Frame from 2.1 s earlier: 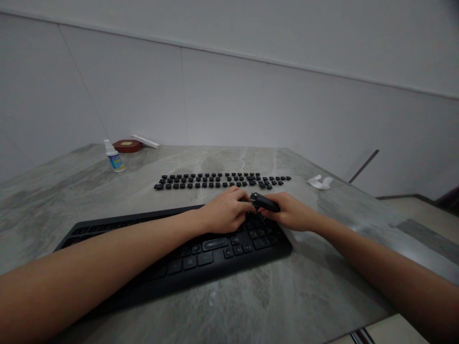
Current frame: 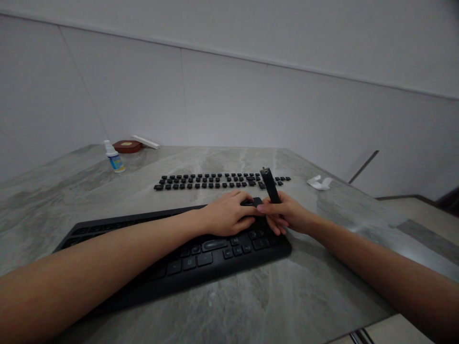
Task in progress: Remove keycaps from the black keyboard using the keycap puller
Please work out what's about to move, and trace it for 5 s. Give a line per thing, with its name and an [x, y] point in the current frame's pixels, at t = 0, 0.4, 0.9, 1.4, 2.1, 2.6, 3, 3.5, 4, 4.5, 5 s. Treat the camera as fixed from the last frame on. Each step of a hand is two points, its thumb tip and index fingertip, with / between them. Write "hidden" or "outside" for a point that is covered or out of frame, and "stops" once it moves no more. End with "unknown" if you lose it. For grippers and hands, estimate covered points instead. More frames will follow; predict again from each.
black keycap puller: [272, 190] [271, 190] [277, 189] [278, 189] [281, 189] [285, 190] [294, 190] [274, 218] [276, 210] [302, 180] [298, 179]
black keycap: hidden hidden hidden hidden hidden hidden [261, 207] [281, 196] [290, 192] [296, 189] [291, 185]
left hand: [253, 221]/[264, 216] [253, 222]/[265, 217] [253, 221]/[266, 218] [254, 223]/[269, 219] [254, 222]/[269, 218] [256, 220]/[269, 222] [247, 208]/[265, 210] [239, 206]/[251, 207] [240, 207]/[249, 211] [240, 207]/[253, 207] [241, 207]/[253, 207]
right hand: [257, 209]/[273, 219] [254, 206]/[273, 220] [258, 201]/[275, 213] [261, 200]/[275, 209] [263, 200]/[278, 209] [264, 202]/[279, 214] [267, 195]/[269, 207] [268, 214]/[259, 211] [273, 214]/[263, 214] [296, 185]/[299, 189] [290, 185]/[294, 185]

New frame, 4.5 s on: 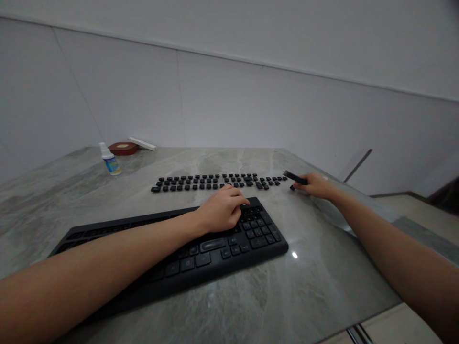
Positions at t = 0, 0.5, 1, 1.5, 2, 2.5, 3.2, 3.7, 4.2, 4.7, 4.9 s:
black keycap puller: [298, 180] [295, 178] [290, 179] [289, 179] [293, 175] [313, 182] [272, 235] [264, 243] [259, 232] [262, 221] [260, 221]
black keycap: [292, 188] [287, 185] [283, 183] stops
left hand: [238, 207]/[250, 207] [238, 207]/[250, 207] [238, 208]/[250, 207] [238, 208]/[250, 208] [238, 208]/[250, 207] [238, 207]/[250, 206] [219, 194]/[235, 189] [228, 197]/[238, 197] [239, 223]/[249, 223] stops
right hand: [292, 185]/[296, 189] [287, 184]/[291, 185] [287, 184]/[286, 184] [286, 184]/[284, 182] [286, 180]/[287, 181] [285, 177]/[272, 189] [255, 224]/[262, 228] [254, 227]/[249, 228] [259, 226]/[248, 229] [254, 228]/[258, 231] [254, 230]/[257, 231]

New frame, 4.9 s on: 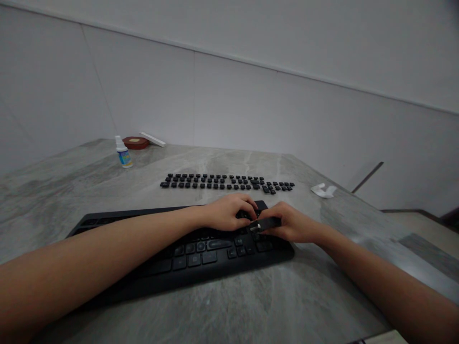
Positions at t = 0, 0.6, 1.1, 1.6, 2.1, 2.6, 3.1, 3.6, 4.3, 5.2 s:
black keycap puller: [267, 225] [263, 230] [266, 219] [263, 216] [258, 234] [255, 238] [251, 240] [258, 234] [271, 217] [287, 212]
left hand: [247, 222]/[257, 225] [250, 223]/[255, 225] [253, 233]/[252, 230] [254, 236]/[256, 230] [253, 228]/[255, 233] [254, 231]/[255, 234] [255, 232]/[257, 235] [251, 226]/[255, 233] [254, 234]/[257, 234] [257, 222]/[260, 221]
right hand: [261, 232]/[263, 234] [264, 230]/[262, 235] [259, 230]/[266, 232] [258, 229]/[260, 230] [267, 233]/[263, 235] [270, 238]/[264, 236] [269, 238]/[263, 237] [267, 234]/[262, 235] [257, 223]/[267, 233] [264, 210]/[261, 215]

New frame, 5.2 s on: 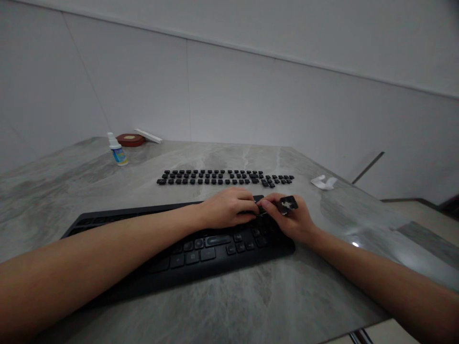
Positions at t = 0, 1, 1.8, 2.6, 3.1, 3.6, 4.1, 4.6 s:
black keycap puller: [286, 205] [296, 203] [269, 219] [265, 218] [291, 183] [289, 183] stops
black keycap: hidden [260, 201] hidden hidden hidden [282, 187] stops
left hand: [256, 217]/[259, 215] [252, 208]/[265, 201] [257, 208]/[251, 207] [254, 212]/[259, 177] [247, 206]/[258, 178] [248, 207]/[262, 188] [246, 207]/[262, 197] [247, 206]/[261, 204]
right hand: [263, 204]/[260, 210] [273, 195]/[266, 195] [264, 209]/[254, 203] [264, 206]/[255, 199] [284, 188]/[281, 182] [284, 190]/[282, 187] [281, 189]/[279, 186] [281, 190]/[279, 185]

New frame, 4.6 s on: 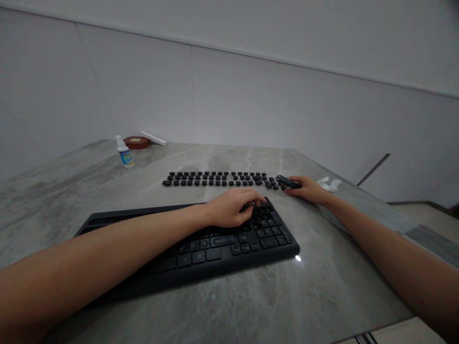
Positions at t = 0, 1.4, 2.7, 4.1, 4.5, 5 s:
black keycap puller: [290, 183] [295, 226] [271, 215] [272, 209] [275, 213] [280, 225]
left hand: [251, 207]/[266, 206] [261, 219]/[262, 220] [257, 219]/[258, 221] [244, 214]/[259, 224] [253, 221]/[269, 225] [260, 229]/[267, 231]
right hand: [284, 191]/[282, 187] [266, 218]/[268, 217] [268, 220]/[268, 223] [266, 219]/[270, 223] [269, 219]/[271, 223] [280, 230]/[267, 232]

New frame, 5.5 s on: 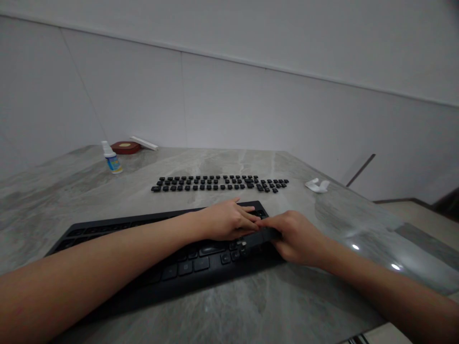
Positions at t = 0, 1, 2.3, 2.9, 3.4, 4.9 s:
black keycap puller: [260, 238] [255, 247] [267, 232] [275, 205] [282, 216] [286, 203]
left hand: [251, 234]/[262, 235] [253, 237]/[262, 239] [251, 226]/[259, 228] [255, 232]/[262, 235] [258, 233]/[261, 239] [249, 220]/[259, 210]
right hand: [274, 240]/[261, 240] [275, 244]/[259, 237] [271, 233]/[255, 233] [262, 216]/[257, 218] [265, 215]/[259, 220] [268, 208]/[264, 207]

